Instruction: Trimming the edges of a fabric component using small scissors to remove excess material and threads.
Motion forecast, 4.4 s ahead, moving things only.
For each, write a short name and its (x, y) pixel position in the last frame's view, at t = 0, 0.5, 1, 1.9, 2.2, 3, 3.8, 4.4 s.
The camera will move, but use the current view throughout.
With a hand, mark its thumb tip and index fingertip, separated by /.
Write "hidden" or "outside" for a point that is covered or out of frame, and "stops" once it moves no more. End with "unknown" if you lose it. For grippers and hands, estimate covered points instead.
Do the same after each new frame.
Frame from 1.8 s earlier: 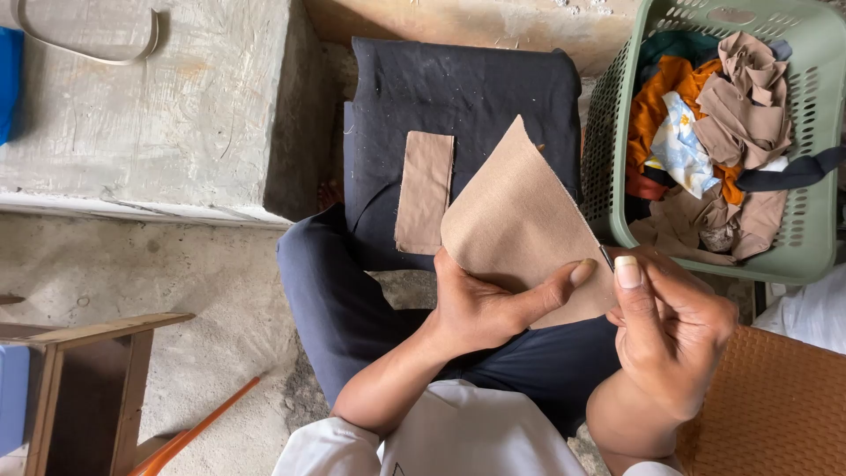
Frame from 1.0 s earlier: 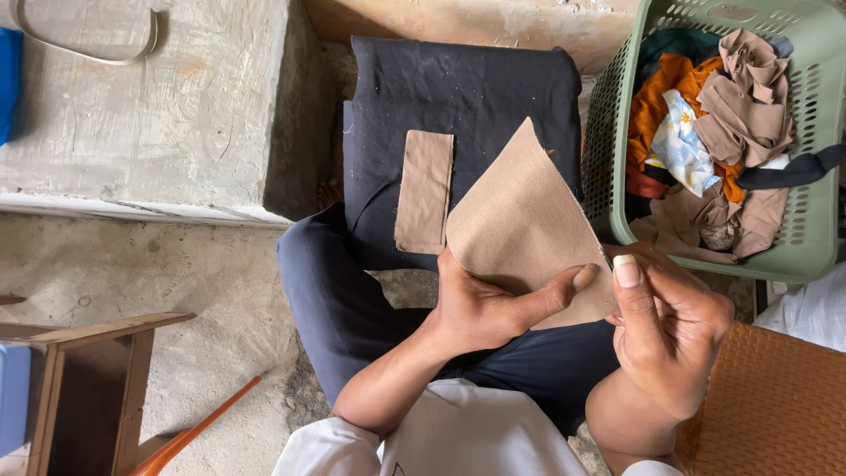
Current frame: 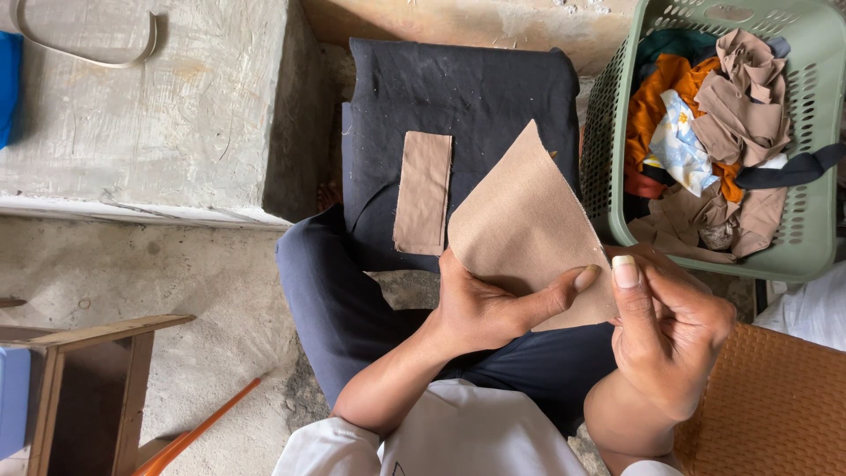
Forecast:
large tan fabric piece: (531, 233) (529, 235) (507, 215) (524, 237) (528, 241) (524, 239) (522, 238) (500, 220)
small thread snips: (611, 258) (608, 259) (622, 285) (609, 272) (610, 269) (607, 265) (603, 262) (617, 285)
left hand: (587, 272)/(561, 263) (586, 274)/(565, 252) (559, 252)/(535, 227) (579, 268)/(555, 244) (582, 271)/(554, 254) (583, 267)/(557, 266) (579, 267)/(547, 272) (553, 250)/(520, 250)
right hand: (628, 259)/(609, 284) (634, 260)/(607, 258) (583, 279)/(596, 266) (632, 264)/(625, 323) (633, 264)/(633, 322) (629, 260)/(621, 315) (621, 257)/(606, 300) (579, 276)/(590, 277)

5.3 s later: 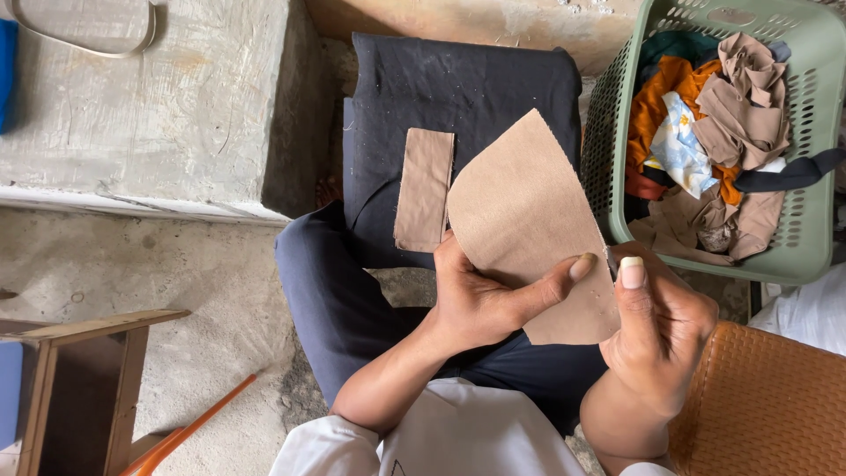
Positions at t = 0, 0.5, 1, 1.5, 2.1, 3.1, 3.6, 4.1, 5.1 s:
large tan fabric piece: (531, 229) (530, 229) (529, 229) (529, 231) (530, 233) (512, 219) (519, 223) (524, 222) (529, 228)
small thread snips: (612, 266) (610, 264) (611, 262) (611, 261) (611, 260) (627, 284) (605, 287) (604, 264) (609, 264)
left hand: (580, 262)/(528, 266) (580, 261)/(509, 278) (582, 259)/(500, 285) (579, 262)/(508, 280) (584, 265)/(513, 280) (565, 267)/(521, 260) (571, 268)/(517, 272) (576, 264)/(509, 278) (583, 266)/(517, 280)
right hand: (635, 262)/(631, 323) (634, 260)/(619, 309) (632, 261)/(620, 314) (633, 261)/(612, 304) (630, 259)/(607, 293) (654, 280)/(606, 273) (623, 271)/(607, 299) (620, 261)/(620, 325) (624, 263)/(622, 326)

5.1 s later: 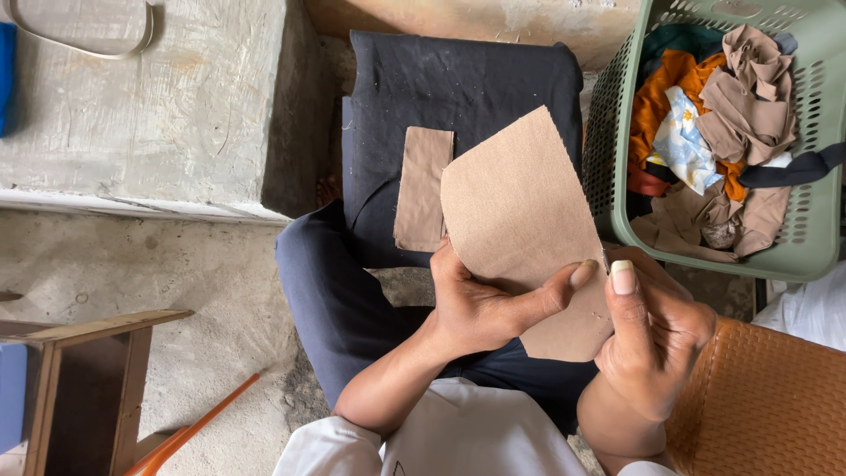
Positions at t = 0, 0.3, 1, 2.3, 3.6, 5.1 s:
large tan fabric piece: (526, 230) (529, 233) (530, 234) (524, 234) (517, 227) (510, 225)
small thread snips: (608, 266) (612, 266) (611, 268) (614, 282) (635, 271) (647, 268)
left hand: (581, 269)/(515, 283) (582, 268)/(517, 279) (584, 271)/(515, 279) (575, 272)/(530, 267) (564, 259)/(482, 284) (558, 252)/(513, 265)
right hand: (624, 266)/(621, 329) (627, 266)/(632, 337) (628, 266)/(626, 333) (594, 293)/(597, 278) (594, 251)/(587, 270) (603, 247)/(607, 288)

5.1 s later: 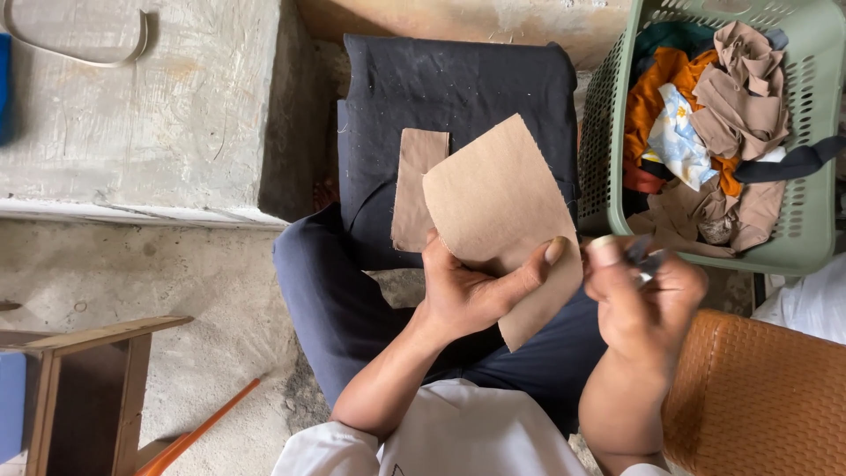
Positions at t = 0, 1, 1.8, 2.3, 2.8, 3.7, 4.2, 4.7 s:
large tan fabric piece: (506, 222) (526, 237) (528, 238) (531, 241) (531, 241) (513, 222) (511, 222) (506, 219)
small thread snips: (644, 263) (602, 248) (603, 247) (605, 247) (605, 244) (641, 269) (605, 279) (601, 289)
left hand: (555, 249)/(511, 262) (580, 256)/(507, 286) (581, 255)/(519, 285) (585, 255)/(510, 288) (587, 258)/(514, 291) (546, 265)/(522, 254) (512, 218)/(497, 237) (506, 194)/(504, 207)
right hand: (600, 243)/(605, 284) (615, 248)/(616, 313) (618, 247)/(608, 308) (619, 250)/(597, 294) (622, 247)/(607, 304) (599, 252)/(597, 240) (543, 276)/(563, 273) (544, 289)/(550, 270)

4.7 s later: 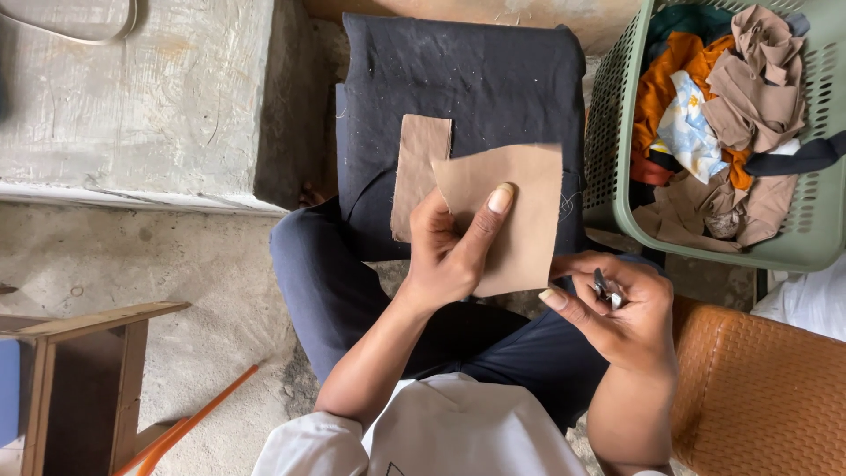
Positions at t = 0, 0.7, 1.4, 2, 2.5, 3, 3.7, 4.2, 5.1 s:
large tan fabric piece: (509, 218) (498, 215) (504, 208) (513, 215) (522, 221) stops
small thread snips: (607, 291) (609, 283) (627, 275) (617, 287) (606, 275) (608, 272) (609, 272) (606, 269) (606, 263)
left hand: (510, 191)/(508, 205) (490, 178)/(489, 190) (515, 216)/(493, 210) (563, 269)/(531, 211) (577, 268)/(532, 257) (579, 268)/(514, 274) (583, 270)/(515, 275) (580, 268)/(516, 274) (578, 262)/(517, 265)
right hand: (546, 290)/(554, 270) (550, 270)/(553, 272) (560, 258)/(574, 247) (641, 272)/(595, 269) (625, 269)/(630, 333) (627, 267)/(622, 327) (628, 269)/(625, 330) (629, 267)/(615, 323) (631, 266)/(620, 325)

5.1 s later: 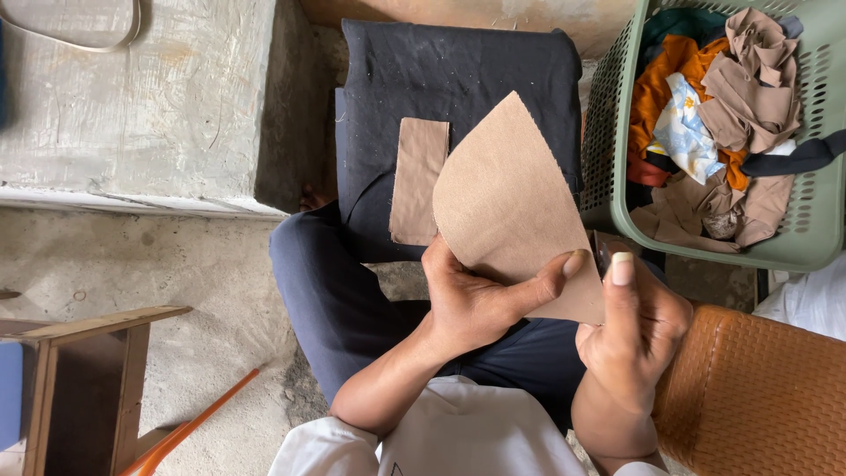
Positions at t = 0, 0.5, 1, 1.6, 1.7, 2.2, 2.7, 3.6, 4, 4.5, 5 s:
large tan fabric piece: (514, 217) (488, 224) (522, 249) (497, 234) (482, 224) (510, 237) (502, 232) (507, 237) (502, 235) (493, 232) (509, 239)
small thread snips: (600, 259) (591, 294) (607, 275) (684, 245) (730, 234) (600, 256) (696, 224) (612, 252) (637, 238) (759, 197) (602, 239)
left hand: (571, 257)/(512, 260) (528, 229)/(488, 246) (543, 228)/(535, 212) (498, 199)/(492, 191) (487, 195)/(482, 186) (519, 209)/(510, 197) (512, 207)/(504, 195) (524, 208)/(518, 196) (514, 209)/(509, 198) (503, 205)/(499, 203) (529, 212)/(522, 199)
right hand: (624, 262)/(614, 321) (548, 282)/(562, 283) (559, 253)/(563, 253) (639, 225)/(627, 238) (703, 200)/(683, 213) (560, 242)/(556, 236) (655, 199)/(645, 227) (567, 239)/(562, 227) (588, 211)/(573, 226) (726, 159)/(711, 169) (548, 217)/(545, 228)

